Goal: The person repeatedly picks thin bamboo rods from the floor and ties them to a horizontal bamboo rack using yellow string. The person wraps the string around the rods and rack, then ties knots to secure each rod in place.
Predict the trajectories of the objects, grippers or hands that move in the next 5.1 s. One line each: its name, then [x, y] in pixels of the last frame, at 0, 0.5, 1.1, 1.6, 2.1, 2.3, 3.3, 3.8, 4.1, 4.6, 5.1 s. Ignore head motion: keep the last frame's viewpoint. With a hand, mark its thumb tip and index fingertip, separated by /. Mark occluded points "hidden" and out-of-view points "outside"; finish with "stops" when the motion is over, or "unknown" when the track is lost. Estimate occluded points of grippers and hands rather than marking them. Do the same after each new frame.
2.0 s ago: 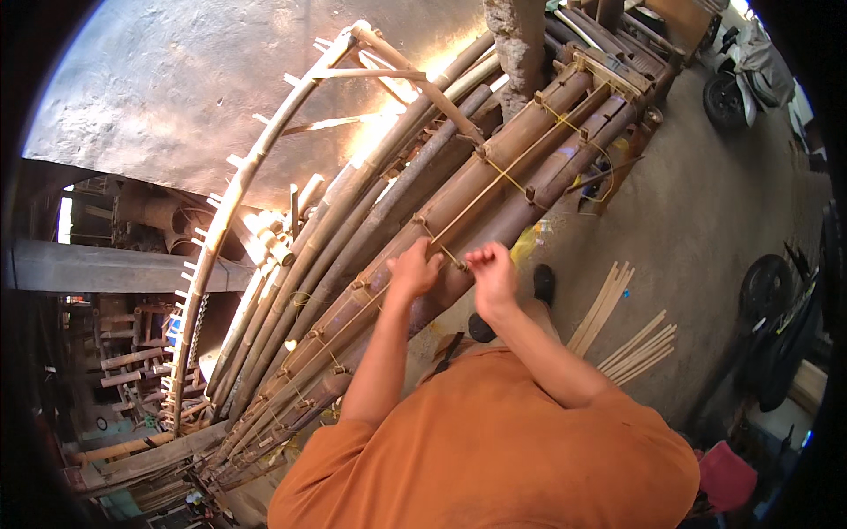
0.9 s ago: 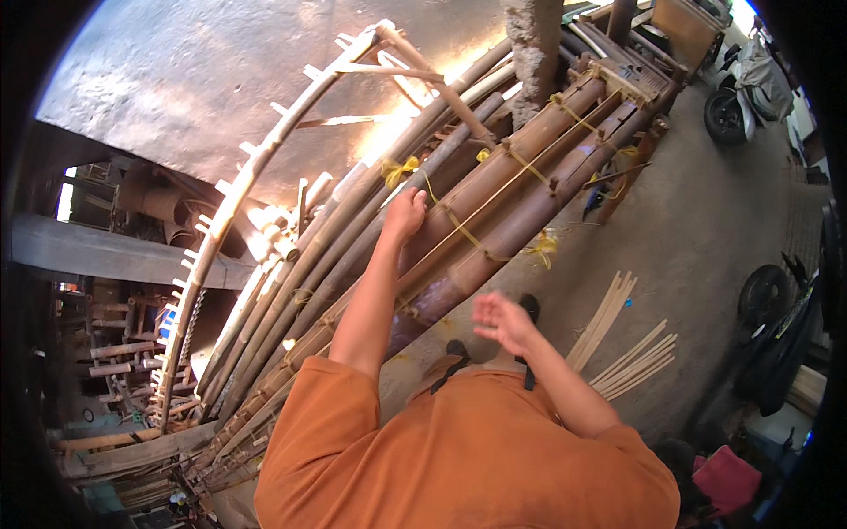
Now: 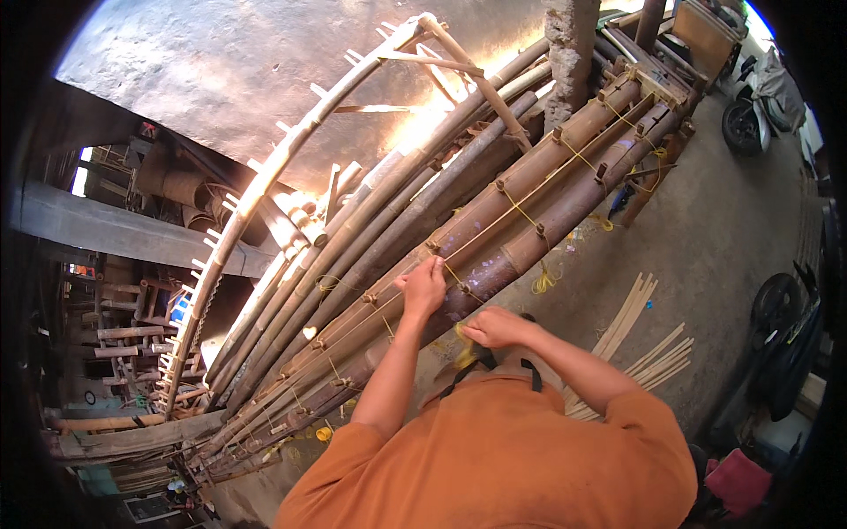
yellow string bundle: hidden hidden hidden [359, 349] [365, 284] [338, 290] [333, 341] [352, 324] [450, 300] [481, 365] hidden
yellow string bundle: hidden hidden hidden [338, 340] [338, 319] [310, 353] [342, 360] [287, 337] [241, 313] [358, 313] hidden
left hand: [439, 260]/[442, 263] [404, 220]/[403, 221] [384, 303]/[390, 302] [352, 265]/[362, 267] [367, 287]/[373, 288] [343, 318]/[355, 320] [340, 366]/[339, 352] [283, 339]/[291, 338] [240, 311]/[247, 303] [306, 289]/[315, 284] [344, 354]/[341, 345]
right hand: [465, 331]/[479, 335] [434, 376]/[428, 362] [350, 277]/[369, 281] [371, 378]/[387, 383] [365, 295]/[375, 298] [349, 294]/[356, 299] [344, 359]/[353, 358] [365, 325]/[368, 330] [452, 319]/[442, 326] [483, 367]/[473, 372] [369, 364]/[357, 369]

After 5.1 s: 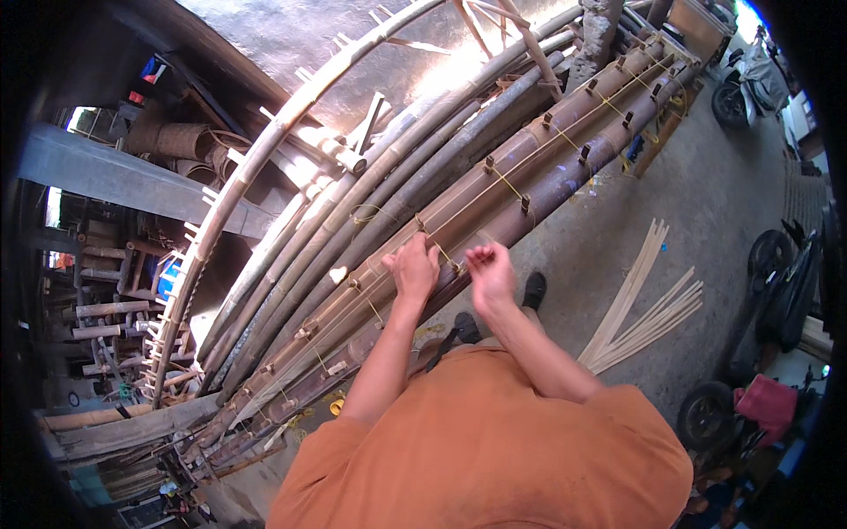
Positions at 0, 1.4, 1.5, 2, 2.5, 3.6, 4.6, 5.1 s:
yellow string bundle: hidden hidden hidden hidden hidden hidden [335, 417] [355, 421]
left hand: [433, 250]/[425, 242] [432, 180]/[429, 187] [426, 187]/[423, 193] [364, 300]/[363, 288] [369, 295]/[367, 286] [311, 342]/[309, 335] [285, 293]/[292, 288] [276, 368]/[276, 360]
right hand: [483, 243]/[467, 253] [418, 297]/[426, 296] [417, 299]/[425, 297] [395, 334]/[388, 337] [322, 279]/[345, 271] [352, 374]/[348, 379] [340, 407]/[354, 405] [309, 429]/[304, 417]

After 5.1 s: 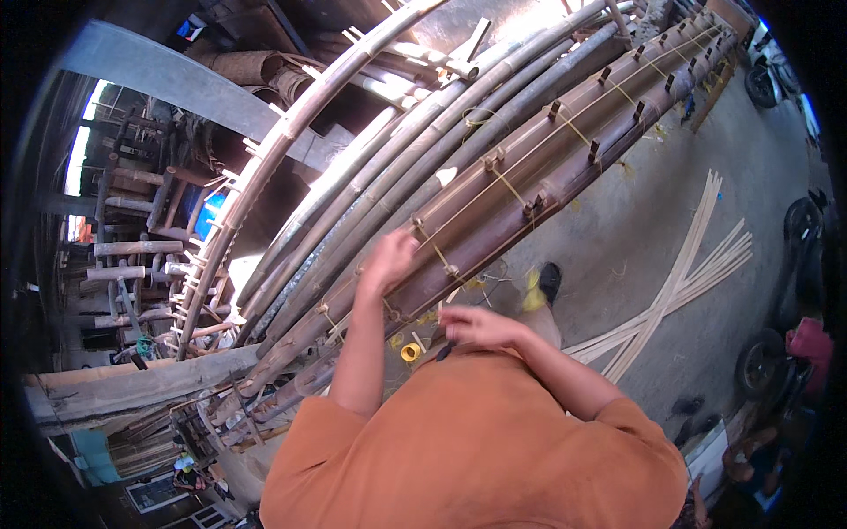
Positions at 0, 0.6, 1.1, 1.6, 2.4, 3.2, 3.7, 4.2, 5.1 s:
yellow string bundle: hidden [359, 284] [419, 160] hidden hidden hidden hidden hidden hidden
yellow string bundle: hidden hidden hidden hidden hidden [314, 298] [347, 235] [364, 249] hidden
yellow string bundle: hidden hidden hidden hidden hidden hidden [386, 363] [371, 377] [345, 399]
left hand: [416, 233]/[412, 228] [425, 239]/[429, 238] [396, 185]/[399, 185] [409, 196]/[410, 187] [334, 239]/[330, 229] [376, 284]/[378, 274] [361, 252]/[369, 253] [330, 287]/[331, 296] [329, 316]/[338, 316]
right hand: [461, 315]/[452, 301] [391, 212]/[406, 232] [441, 322]/[456, 320] [448, 319]/[459, 317] [434, 340]/[428, 324] [326, 282]/[343, 274] [390, 357]/[408, 358] [372, 371]/[374, 367] [336, 382]/[353, 379]

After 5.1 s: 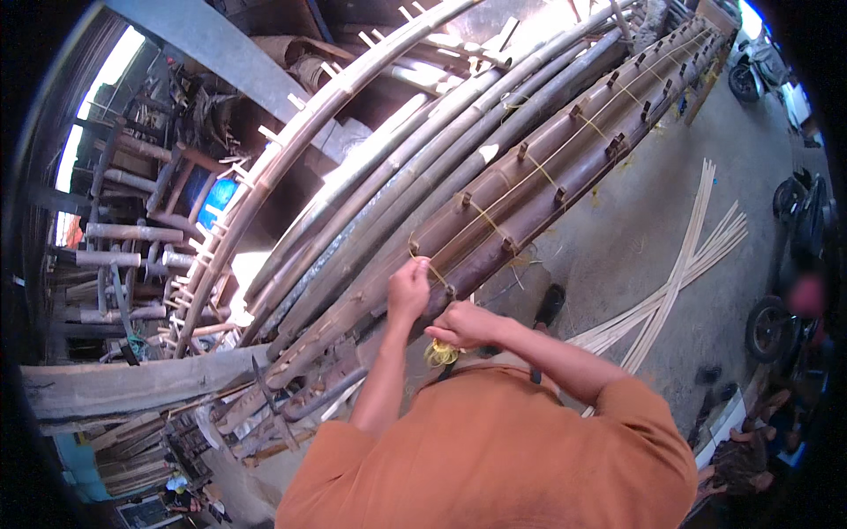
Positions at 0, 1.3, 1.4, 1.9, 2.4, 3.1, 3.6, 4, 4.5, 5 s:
thin bamboo strip: hidden hidden hidden [671, 277] [699, 239] [732, 84] [661, 64] [670, 55] [672, 46] [687, 39]
left hand: [419, 252]/[424, 256] [460, 157]/[447, 149] [568, 172]/[562, 163] [636, 333]/[635, 323] [640, 337]/[633, 330] [703, 164]/[694, 158] [592, 112]/[581, 130] [634, 49]/[623, 53] [704, 31]/[696, 22] [702, 29]/[700, 28]
right hand: [433, 329]/[449, 328] [622, 297]/[607, 298] [635, 305]/[624, 304] [655, 303]/[655, 306] [684, 278]/[683, 281] [740, 114]/[734, 111] [655, 96]/[645, 99] [710, 131]/[705, 134] [742, 102]/[739, 104] [729, 77]/[726, 80]

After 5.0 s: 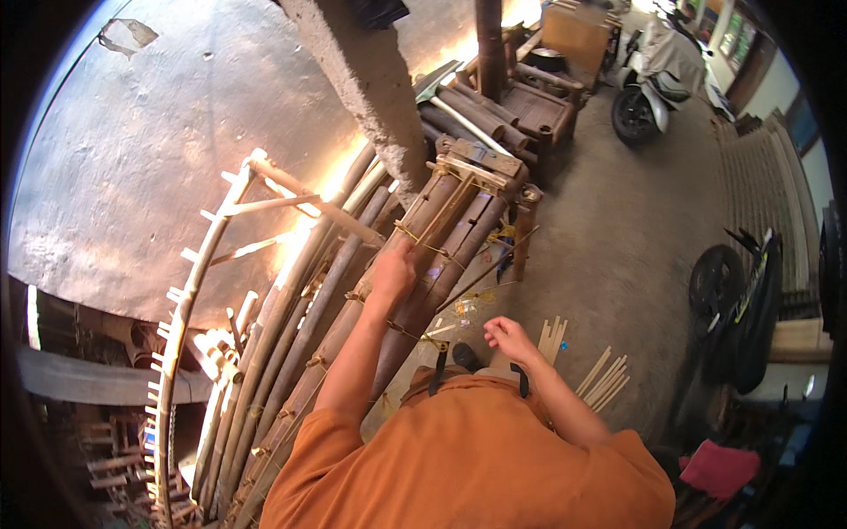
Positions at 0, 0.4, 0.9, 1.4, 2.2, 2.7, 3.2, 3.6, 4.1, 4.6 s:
thin bamboo strip: [347, 346] [361, 350] [353, 340] [394, 276] [380, 301] [288, 439] stops
yellow string bundle: hidden hidden [333, 220] [463, 325] hidden hidden hidden hidden hidden hidden
yellow string bundle: hidden hidden hidden hidden [360, 283] [369, 214] [429, 178] [429, 178] [429, 178] hidden
yellow string bundle: hidden hidden hidden hidden hidden [496, 262] [520, 239] hidden hidden hidden
yellow string bundle: hidden hidden hidden hidden hidden hidden hidden [348, 334] [346, 278] [427, 393]
yellow string bundle: hidden hidden hidden hidden hidden hidden hidden hidden [323, 314] [305, 259]
left hand: [411, 255]/[410, 249] [422, 257]/[417, 253] [421, 252]/[421, 257] [371, 201]/[375, 205] [463, 196]/[461, 204] [431, 158]/[436, 163] [357, 234]/[345, 236] [381, 319]/[376, 321] [373, 318]/[373, 313] [331, 275]/[333, 276]
right hand: [488, 326]/[485, 330] [471, 242]/[461, 242] [371, 228]/[390, 240] [456, 303]/[470, 305] [415, 171]/[425, 169] [497, 232]/[512, 239] [445, 327]/[439, 326] [358, 334]/[354, 338] [339, 317]/[352, 328] [413, 381]/[416, 374]

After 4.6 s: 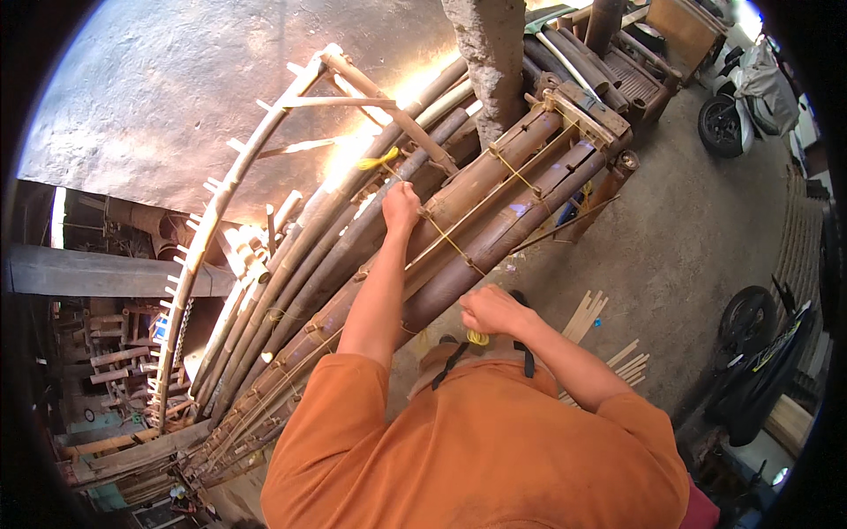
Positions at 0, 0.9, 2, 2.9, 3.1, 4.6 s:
yellow string bundle: hidden [323, 294] [380, 370] [380, 370] [380, 370] hidden
yellow string bundle: hidden hidden hidden [282, 350] [307, 277] hidden
yellow string bundle: hidden hidden hidden [341, 408] [478, 342] hidden
left hand: [405, 184]/[405, 185] [379, 288]/[385, 284] [312, 314]/[312, 311] [311, 319]/[323, 322] [308, 274]/[313, 272] [266, 324]/[276, 322]
right hand: [466, 320]/[470, 313] [345, 281]/[354, 294] [391, 359]/[373, 367] [337, 400]/[353, 403] [482, 365]/[477, 369] [307, 421]/[323, 422]

